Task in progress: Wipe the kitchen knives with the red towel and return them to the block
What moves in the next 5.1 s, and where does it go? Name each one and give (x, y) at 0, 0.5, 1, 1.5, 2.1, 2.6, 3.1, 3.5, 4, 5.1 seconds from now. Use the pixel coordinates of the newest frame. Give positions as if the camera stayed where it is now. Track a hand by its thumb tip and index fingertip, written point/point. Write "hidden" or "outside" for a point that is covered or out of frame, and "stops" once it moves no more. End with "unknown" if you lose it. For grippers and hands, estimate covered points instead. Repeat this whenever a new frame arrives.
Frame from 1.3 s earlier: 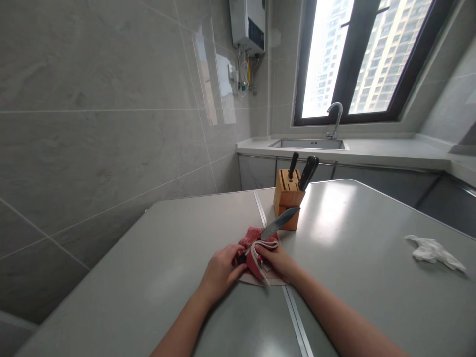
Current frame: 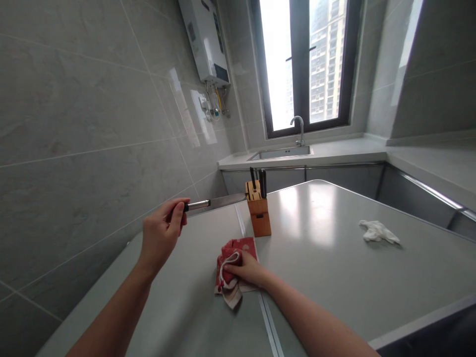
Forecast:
large knife with black and steel handle: (213, 203) (218, 201) (221, 191) (221, 190) (240, 183) (247, 190) (247, 185) (247, 187) stops
small black-handled knife: (254, 180) (254, 180) (254, 180) (254, 180) (254, 180) (254, 180) (254, 180) (252, 179) (246, 158) (196, 244)
left hand: (184, 206)/(189, 200) (193, 197)/(198, 195) (202, 182)/(206, 185) (203, 178)/(206, 182) (240, 164)/(236, 172) (252, 189)/(250, 192) (253, 183)/(249, 179) (258, 179)/(257, 175) (242, 154)/(247, 140) (183, 253)/(179, 255)

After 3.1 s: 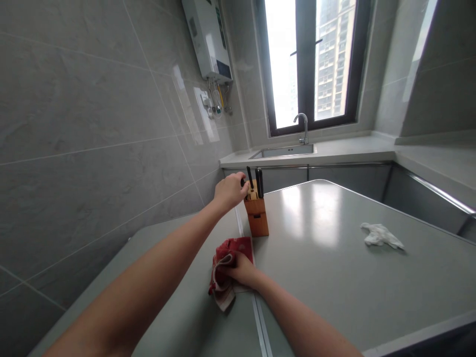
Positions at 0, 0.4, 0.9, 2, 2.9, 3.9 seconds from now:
small black-handled knife: (251, 179) (249, 178) (242, 156) (191, 242) (218, 248) (224, 260)
left hand: (249, 183)/(245, 179) (254, 179)/(254, 175) (237, 153)/(243, 138) (179, 251)/(174, 253) (203, 255)/(204, 259) (214, 264)/(220, 266)
right hand: (219, 270)/(219, 260) (218, 271)/(219, 260) (219, 270)/(219, 259) (219, 269)/(221, 260) (235, 243)/(232, 241) (224, 259)/(225, 253)

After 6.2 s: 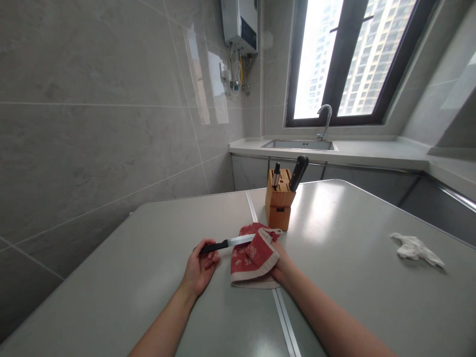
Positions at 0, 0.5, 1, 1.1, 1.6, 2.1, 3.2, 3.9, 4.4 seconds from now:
small black-handled knife: (228, 243) (228, 237) (236, 241) (240, 244) (242, 246) (242, 253) (242, 247) (240, 246) (238, 245)
left hand: (208, 240)/(213, 243) (210, 241)/(215, 240) (216, 244)/(222, 242) (220, 247)/(227, 246) (230, 253)/(232, 249) (235, 260)/(237, 254) (228, 252)/(231, 256) (225, 249)/(227, 253) (222, 250)/(224, 253)

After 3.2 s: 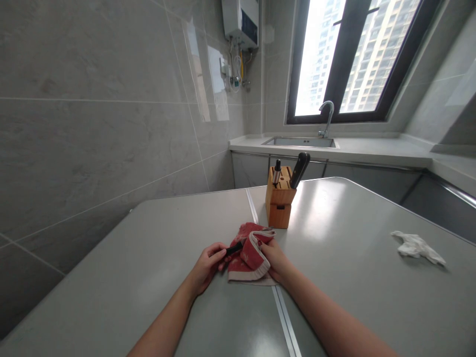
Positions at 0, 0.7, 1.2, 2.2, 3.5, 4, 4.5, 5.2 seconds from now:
small black-handled knife: (242, 245) (240, 243) (237, 242) (238, 242) (238, 241) (237, 241) (235, 237) (244, 249)
left hand: (228, 250)/(230, 254) (225, 247)/(227, 251) (221, 248)/(224, 250) (219, 247)/(222, 248) (221, 248)/(224, 249) (219, 246)/(223, 247) (219, 246)/(223, 245) (234, 258)/(238, 253)
right hand: (253, 239)/(251, 235) (257, 233)/(255, 232) (261, 231)/(258, 231) (265, 229)/(259, 228) (261, 232)/(259, 231) (264, 228)/(261, 229) unknown

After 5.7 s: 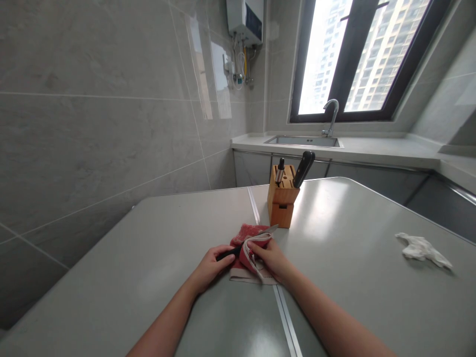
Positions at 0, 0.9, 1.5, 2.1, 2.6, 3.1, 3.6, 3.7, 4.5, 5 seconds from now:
red towel with pale border: (248, 255) (248, 255) (250, 255) (255, 253) (260, 251) (265, 250) (250, 253) (248, 255) (251, 254) (251, 253)
small black-handled knife: (245, 247) (245, 245) (243, 248) (243, 243) (243, 241) (242, 237) (240, 234) (244, 236) (250, 240) (249, 242)
left hand: (237, 256)/(240, 252) (236, 256)/(240, 252) (234, 252)/(237, 253) (230, 246)/(232, 256) (229, 246)/(232, 254) (227, 244)/(232, 251) (226, 243)/(235, 244) (231, 248)/(237, 246) (228, 245)/(236, 261) (233, 248)/(235, 263)
right hand: (250, 243)/(246, 236) (250, 246)/(247, 238) (253, 240)/(251, 234) (263, 231)/(261, 229) unknown

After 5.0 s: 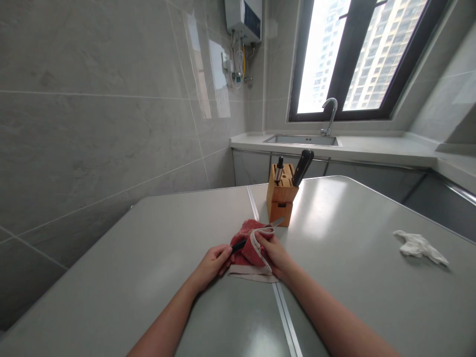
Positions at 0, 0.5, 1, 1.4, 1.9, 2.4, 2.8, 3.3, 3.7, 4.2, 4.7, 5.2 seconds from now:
small black-handled knife: (248, 241) (248, 241) (247, 239) (240, 224) (248, 239) (248, 239) (248, 238) (248, 229) (252, 236) stops
left hand: (232, 247)/(234, 261) (234, 250)/(234, 260) (231, 246)/(233, 256) (223, 239)/(229, 250) (235, 251)/(235, 261) (231, 246)/(233, 257) (230, 245)/(233, 257) (227, 243)/(232, 255) (234, 251)/(234, 266) (229, 244)/(233, 262) (229, 245)/(233, 261) (226, 242)/(231, 257)
right hand: (256, 234)/(253, 230) (254, 236)/(251, 232) (254, 236)/(250, 231) (254, 236)/(251, 232) (253, 239)/(251, 233) (253, 237)/(250, 233) (253, 237)/(250, 232) (250, 240)/(249, 237) (248, 245)/(246, 243) (248, 242)/(247, 242) (248, 242)/(246, 241) (249, 241)/(247, 238)

